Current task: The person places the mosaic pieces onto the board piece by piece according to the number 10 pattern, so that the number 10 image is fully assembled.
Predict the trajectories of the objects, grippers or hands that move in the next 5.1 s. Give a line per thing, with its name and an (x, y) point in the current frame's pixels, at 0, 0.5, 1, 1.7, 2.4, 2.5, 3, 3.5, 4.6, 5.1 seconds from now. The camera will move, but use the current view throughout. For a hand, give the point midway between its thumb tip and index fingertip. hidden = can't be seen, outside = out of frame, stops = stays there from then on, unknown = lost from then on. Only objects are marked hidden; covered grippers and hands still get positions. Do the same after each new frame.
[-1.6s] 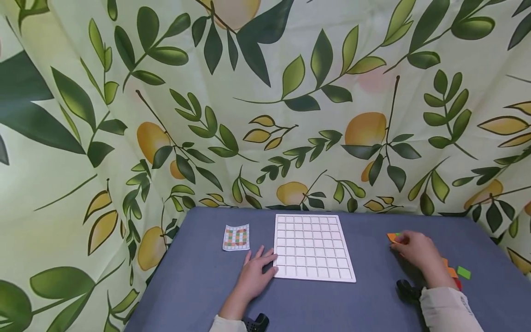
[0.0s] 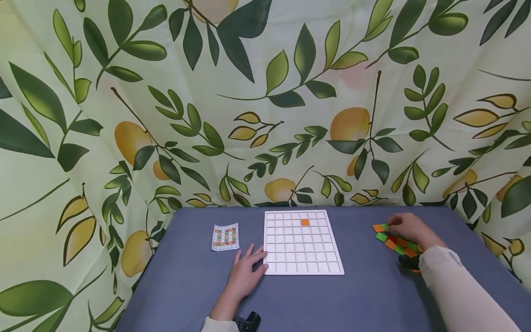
red quarter-circle tile: (393, 238) (393, 238) (375, 230) (313, 221) stops
green square tile: (385, 227) (385, 227) (385, 227) (385, 227) (385, 227) (385, 227) (386, 230) hidden (315, 230) (315, 230)
right hand: (391, 229) (397, 240) (373, 231) (320, 225) unknown

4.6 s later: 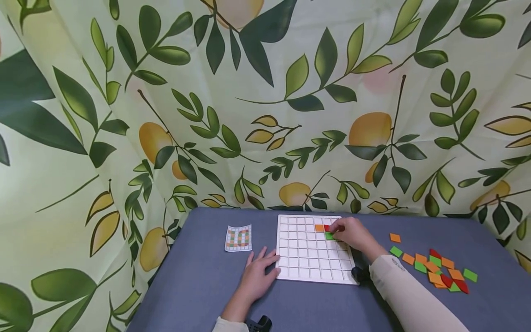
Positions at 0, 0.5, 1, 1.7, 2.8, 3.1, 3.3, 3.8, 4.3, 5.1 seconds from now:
orange square tile: (395, 238) (393, 234) (366, 239) (330, 244) stops
green square tile: (396, 251) (396, 251) (396, 251) (396, 251) (396, 251) (394, 251) (388, 251) (341, 252) (333, 250) (332, 249)
right hand: (338, 237) (395, 233) unknown

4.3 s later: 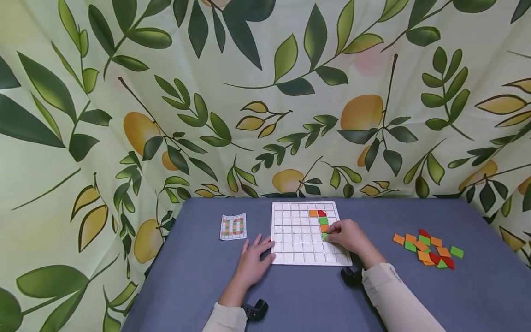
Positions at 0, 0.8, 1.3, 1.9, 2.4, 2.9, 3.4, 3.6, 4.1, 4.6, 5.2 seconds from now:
red quarter-circle tile: (424, 233) (424, 233) (424, 233) (421, 228) (387, 229) (354, 230) (330, 241) stops
orange square tile: (399, 240) (399, 240) (399, 240) (397, 235) (382, 235) stops
orange square tile: (411, 239) (411, 239) (411, 239) (409, 236) (405, 241) (401, 247) stops
orange square tile: (436, 242) (436, 242) (436, 242) (434, 237) (423, 233) stops
right hand: (330, 239) (330, 237) (360, 227) (414, 231) (401, 236) (359, 231) (335, 239) (333, 243) (330, 245) (329, 248) (381, 235)

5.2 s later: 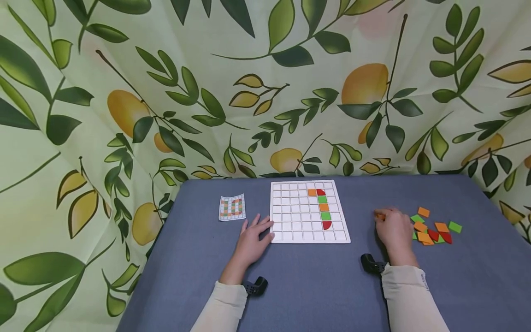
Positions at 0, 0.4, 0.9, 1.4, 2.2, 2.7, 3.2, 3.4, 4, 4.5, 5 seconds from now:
orange square tile: (379, 215) (363, 216) (318, 224) stops
red quarter-circle tile: (433, 235) (433, 235) (433, 235) (433, 235) (433, 235) hidden hidden hidden (378, 227) (341, 221) (304, 224)
orange square tile: (401, 227) (401, 227) (401, 227) (401, 227) hidden hidden (380, 219) (373, 217) stops
green square tile: (417, 219) (417, 219) (417, 219) (417, 219) (417, 219) (413, 218) (392, 208) stops
green square tile: (410, 233) (410, 233) (410, 233) (410, 233) (410, 233) (391, 227) (379, 223) (374, 224) stops
orange square tile: (421, 227) (421, 227) (421, 227) (421, 227) (421, 227) (404, 223) (390, 220) (383, 218) stops
orange square tile: (423, 237) (423, 237) (423, 237) (423, 237) (423, 237) (407, 233) (392, 230) (387, 228) (371, 233) stops
right hand: (380, 215) (365, 216) (324, 223) (320, 227) (376, 210) (412, 218) (393, 219) (392, 214) (386, 229) (347, 223) (309, 226)

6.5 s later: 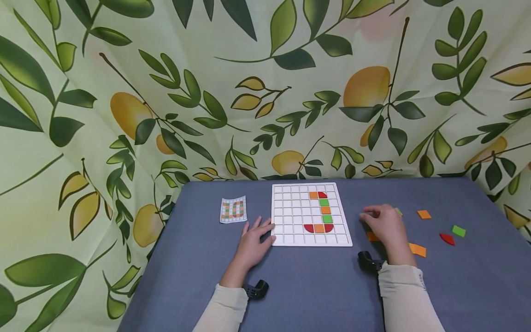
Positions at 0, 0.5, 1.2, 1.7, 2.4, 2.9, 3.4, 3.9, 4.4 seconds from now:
green square tile: hidden hidden (389, 230) (358, 213) (306, 219) stops
orange square tile: (376, 220) (376, 220) (376, 220) (376, 220) (376, 220) (376, 220) (374, 217) (373, 213) (318, 208)
right hand: (367, 215) (386, 222) (395, 233) (363, 215) (310, 219) (312, 221) (363, 210) (376, 215) (323, 208)

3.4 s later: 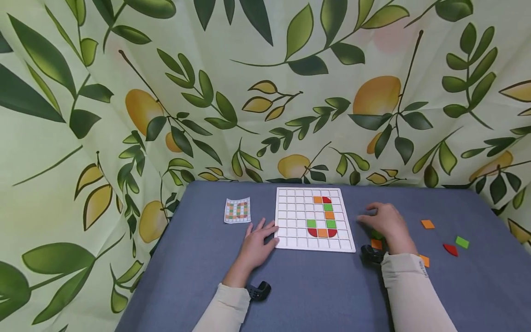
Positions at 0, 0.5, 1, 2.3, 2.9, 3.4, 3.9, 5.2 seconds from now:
orange square tile: (379, 222) (378, 220) (324, 212) (309, 215) stops
right hand: (367, 216) (380, 222) (327, 212) (309, 216) (353, 212) (403, 222) unknown

